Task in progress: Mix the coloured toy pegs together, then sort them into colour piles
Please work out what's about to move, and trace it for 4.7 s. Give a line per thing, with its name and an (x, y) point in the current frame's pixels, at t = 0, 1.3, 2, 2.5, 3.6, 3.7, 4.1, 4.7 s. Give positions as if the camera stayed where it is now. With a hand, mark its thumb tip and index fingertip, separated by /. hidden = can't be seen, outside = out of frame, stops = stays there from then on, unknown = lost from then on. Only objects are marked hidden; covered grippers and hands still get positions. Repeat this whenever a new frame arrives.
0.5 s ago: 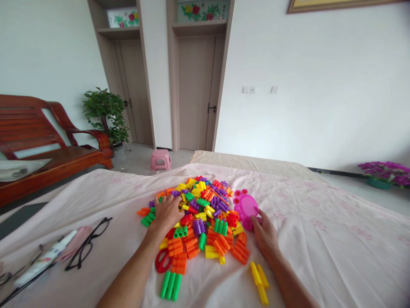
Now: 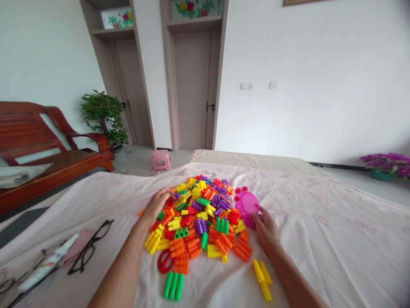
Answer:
yellow square frame: hidden (184, 202) (133, 203) (137, 202) stops
left hand: (170, 196)/(175, 196) (182, 199)/(181, 194) (136, 204)/(132, 205) (186, 199)/(189, 197) (182, 204)/(185, 200) (182, 204)/(184, 201) (184, 203)/(184, 203) (182, 195)/(181, 196)

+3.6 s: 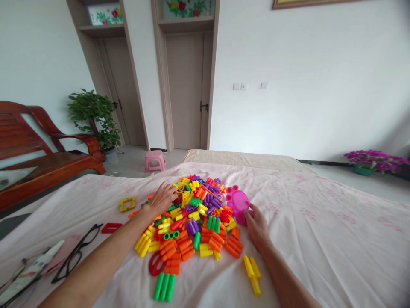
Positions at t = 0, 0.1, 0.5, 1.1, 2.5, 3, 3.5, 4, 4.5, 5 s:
pink paw-shaped toy: (238, 203) (238, 203) (238, 203) (238, 203) (242, 195) (229, 182) (227, 197) (223, 171) (205, 178) (191, 192)
pile of coloured toy pegs: (190, 216) (190, 217) (190, 217) (190, 218) (188, 217) (191, 216) (197, 219) (200, 222) (202, 221) (196, 229)
left hand: (174, 204)/(177, 200) (174, 204)/(176, 201) (176, 203)/(176, 203) (174, 195)/(172, 196) (143, 215)/(146, 206) (165, 230)/(161, 213) (194, 227)/(188, 208) (170, 201)/(171, 203) (169, 186)/(169, 183) (168, 189)/(172, 186)
right hand: (244, 209)/(246, 203) (244, 209)/(245, 203) (245, 209)/(245, 203) (245, 209)/(246, 203) (247, 202)/(247, 196) (233, 184)/(234, 179) (228, 195)/(223, 190) (232, 175)/(230, 169) (214, 181)/(209, 176) (204, 196)/(195, 188)

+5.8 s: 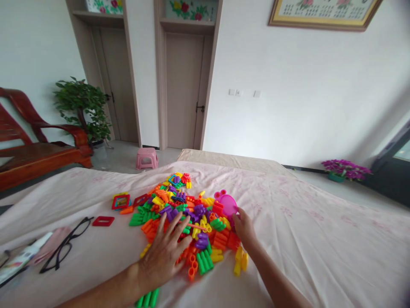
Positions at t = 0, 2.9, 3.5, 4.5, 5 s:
pink paw-shaped toy: (227, 205) (231, 193) stops
pile of coloured toy pegs: (183, 222) (175, 221) (176, 229) (189, 229) (190, 229)
left hand: (187, 259)/(191, 241) (202, 183)/(200, 179) (164, 188)/(167, 182) (171, 182)/(175, 186) (181, 189)/(182, 187)
right hand: (235, 213)/(233, 208) (238, 201)/(235, 198) stops

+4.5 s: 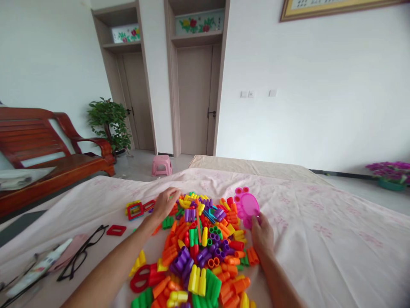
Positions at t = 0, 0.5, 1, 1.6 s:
left hand: (180, 192)/(184, 196) (191, 199)/(192, 197) outside/(202, 300) outside/(230, 276)

